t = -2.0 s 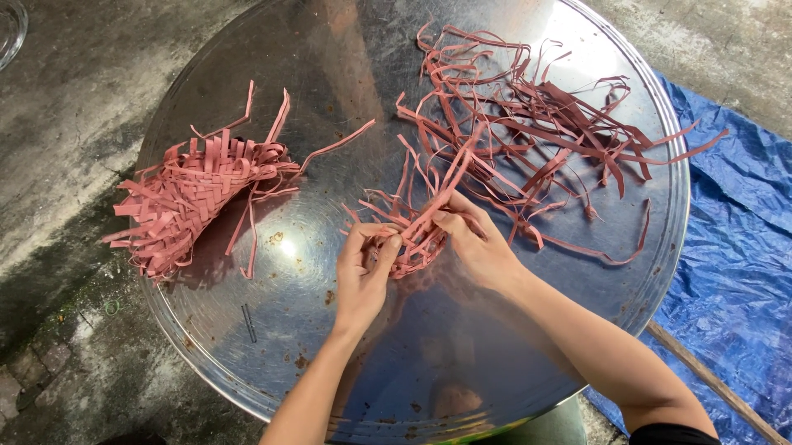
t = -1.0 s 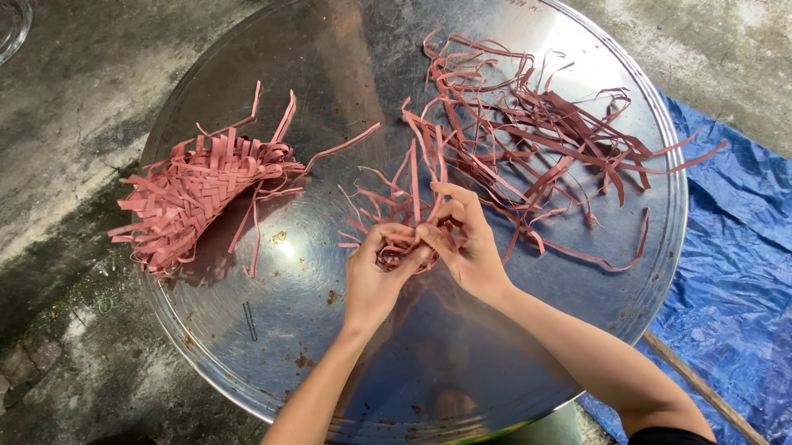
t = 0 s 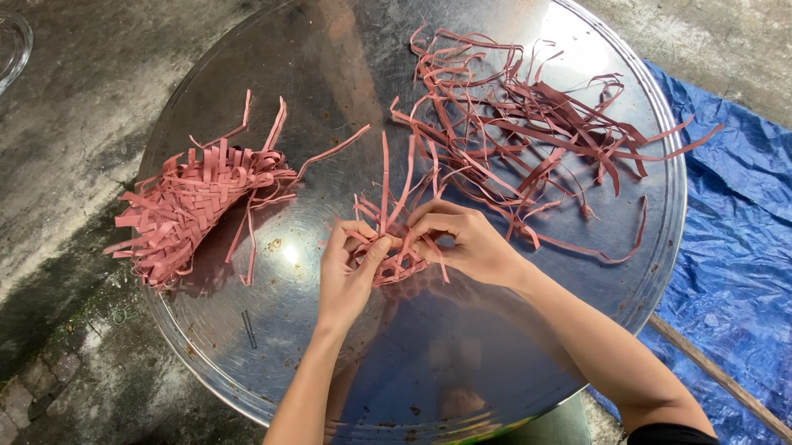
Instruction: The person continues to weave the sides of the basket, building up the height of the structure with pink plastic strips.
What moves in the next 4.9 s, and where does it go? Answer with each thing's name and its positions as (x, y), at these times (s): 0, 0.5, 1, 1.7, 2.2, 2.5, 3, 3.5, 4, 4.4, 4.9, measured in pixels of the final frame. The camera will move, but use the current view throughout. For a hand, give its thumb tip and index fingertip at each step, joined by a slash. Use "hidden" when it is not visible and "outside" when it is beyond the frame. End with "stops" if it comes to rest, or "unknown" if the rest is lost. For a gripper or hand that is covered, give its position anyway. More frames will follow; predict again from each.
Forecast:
small open-weave pink basket: (396, 251) (395, 241) (404, 242) (401, 239) (402, 235) (399, 233) (395, 227) (386, 224) (389, 224) (392, 227) (397, 230)
left hand: (386, 237)/(372, 237) (398, 255)/(341, 204) (422, 265)/(408, 238) (418, 258)/(407, 235) (425, 257)/(417, 240) (420, 250)/(407, 232) (411, 247)/(413, 231) (395, 239)/(404, 219) (414, 241)/(407, 224) (418, 245)/(411, 224) (419, 242)/(391, 205)
right hand: (412, 246)/(408, 245) (416, 252)/(416, 244) (418, 244)/(416, 236) (423, 237)/(416, 227) (415, 228)/(411, 224) (417, 225)/(419, 217) (428, 200)/(420, 207) (426, 215)/(408, 209) (419, 215)/(413, 195) (418, 211)/(409, 203) (419, 212)/(410, 205)

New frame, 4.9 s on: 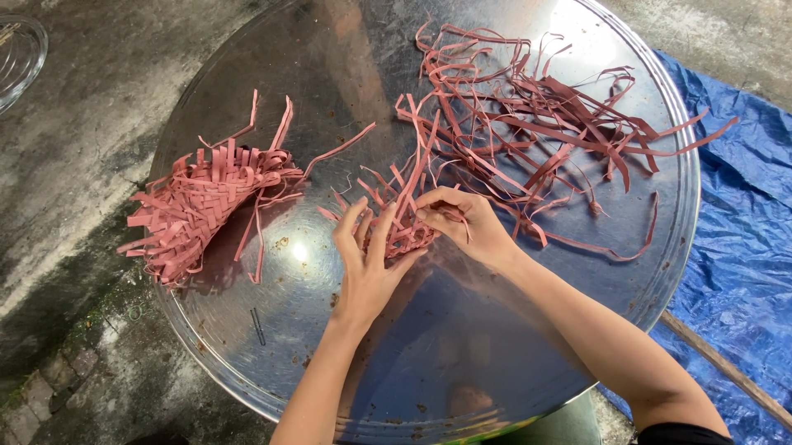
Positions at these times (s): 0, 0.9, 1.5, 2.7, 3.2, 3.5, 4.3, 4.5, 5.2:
small open-weave pink basket: (400, 230) (401, 229) (401, 229) (400, 229) (406, 233) (405, 235) (410, 242) (409, 242) (399, 239)
left hand: (422, 242)/(393, 205) (428, 247)/(408, 207) (429, 247)/(421, 217) (416, 243)/(397, 210) (420, 246)/(396, 209) (415, 247)/(385, 212) (417, 255)/(389, 221) (418, 254)/(390, 220) (408, 248)/(379, 217)
right hand: (422, 211)/(413, 204) (423, 214)/(419, 188) (429, 193)/(426, 191) (430, 209)/(428, 159) (441, 194)/(457, 165) (443, 202)/(441, 191) (434, 213)/(431, 189) (431, 219)/(429, 213) (424, 219)/(423, 200)

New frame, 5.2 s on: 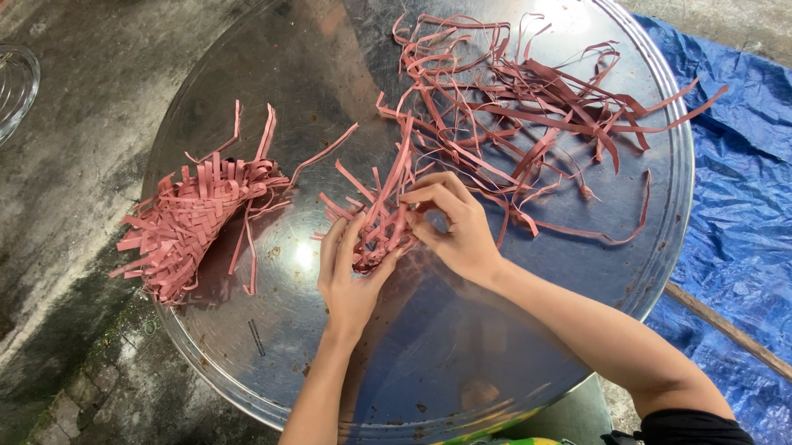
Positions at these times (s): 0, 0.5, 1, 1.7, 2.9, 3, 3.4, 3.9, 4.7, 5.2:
small open-weave pink basket: (384, 236) (394, 239) (395, 240) (387, 240) (393, 240) (398, 245) (407, 251) (407, 250) (404, 243) (397, 239)
left hand: (395, 244)/(361, 215) (403, 251)/(370, 220) (404, 252)/(368, 219) (396, 250)/(359, 218) (405, 254)/(374, 226) (412, 259)/(380, 230) (417, 267)/(390, 235) (418, 267)/(396, 232) (424, 258)/(391, 222) (415, 252)/(377, 214)
right hand: (407, 213)/(404, 195) (410, 203)/(404, 204) (409, 222)/(406, 214) (414, 258)/(402, 209) (418, 195)/(406, 195) (417, 196)/(407, 195) (414, 214)/(413, 195) (419, 210)/(409, 199) (414, 208)/(423, 198) (417, 201)/(412, 203)

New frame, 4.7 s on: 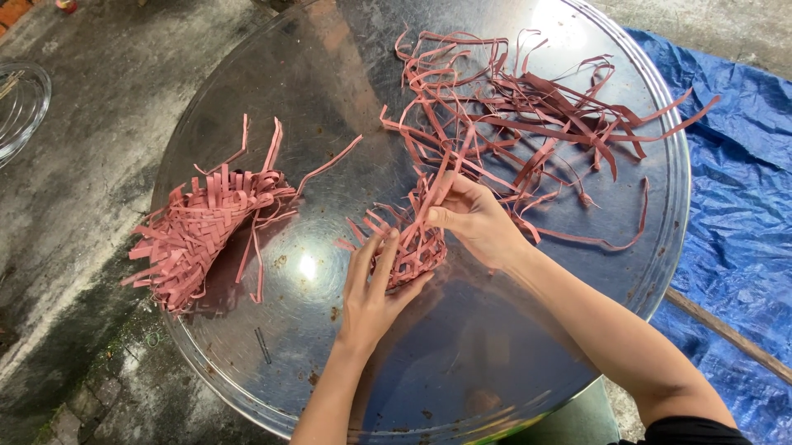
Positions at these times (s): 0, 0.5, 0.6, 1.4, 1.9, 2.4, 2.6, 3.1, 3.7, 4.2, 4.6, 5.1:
left hand: (429, 266)/(397, 230) (420, 260)/(383, 223) (419, 259)/(383, 223) (432, 266)/(398, 229) (433, 270)/(402, 231) (427, 273)/(398, 226) (431, 285)/(410, 220) (427, 286)/(391, 237) (438, 276)/(404, 240) (397, 310)/(325, 238) (407, 281)/(379, 235) (409, 278)/(412, 242)
right hand: (419, 216)/(428, 206) (422, 210)/(417, 211) (428, 207)/(415, 207) (421, 209)/(431, 217) (415, 209)/(429, 219) (428, 226)/(424, 230) (423, 238)/(414, 236) (427, 244)/(421, 218) (421, 243)/(418, 229) (432, 234)/(434, 230) (427, 233)/(432, 230) (433, 243)/(432, 238)

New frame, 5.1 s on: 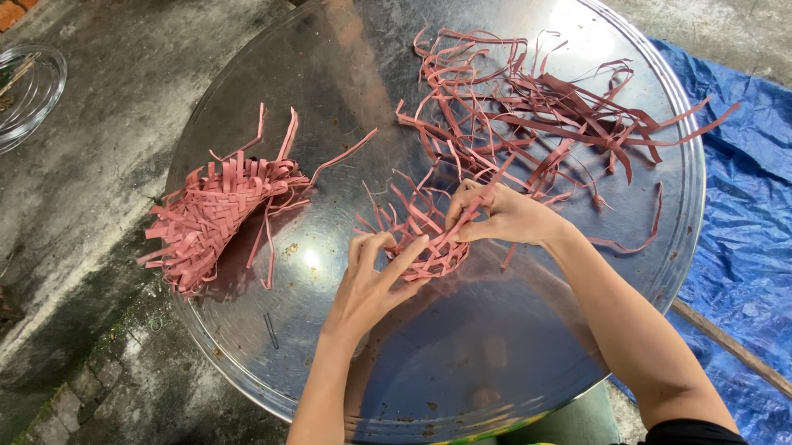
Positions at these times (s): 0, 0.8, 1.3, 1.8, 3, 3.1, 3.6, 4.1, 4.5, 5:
left hand: (421, 274)/(428, 238) (430, 272)/(430, 236) (432, 267)/(443, 237) (426, 273)/(432, 239) (432, 269)/(387, 226) (429, 272)/(388, 229) (350, 247)/(356, 229) (389, 245)/(391, 240) (393, 248)/(391, 243) (388, 248)/(389, 250)
right hand: (448, 240)/(447, 235) (447, 243)/(443, 237) (442, 243)/(434, 240) (445, 243)/(438, 249) (420, 232)/(421, 205) (424, 233)/(424, 192) (431, 224)/(425, 205) (424, 231)/(422, 216) stops

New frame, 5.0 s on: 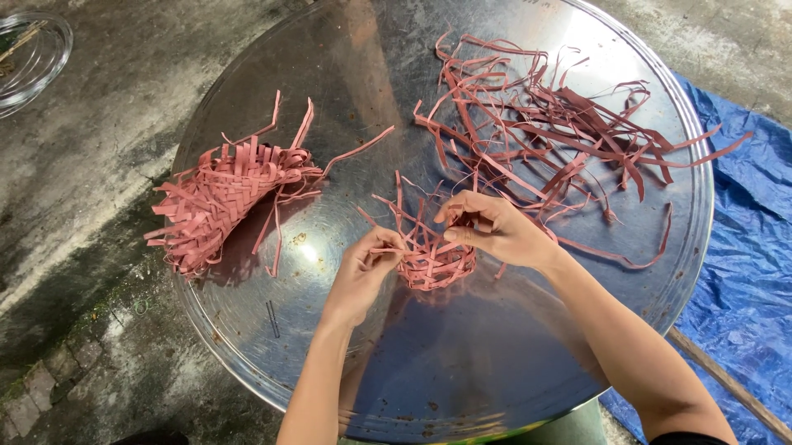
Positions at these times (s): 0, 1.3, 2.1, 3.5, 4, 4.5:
small open-weave pink basket: (434, 257) (434, 250) (448, 248) (419, 238) (418, 237) (424, 232)
left hand: (402, 249)/(403, 251) (435, 263)/(400, 232) (461, 276)/(448, 249) (424, 264)/(398, 229) (434, 268)/(414, 222) (424, 266)/(417, 222)
right hand: (441, 237)/(436, 221) (439, 240)/(438, 214) (449, 241)/(449, 182) (433, 258)/(411, 228) (429, 261)/(417, 230) (454, 208)/(452, 190)

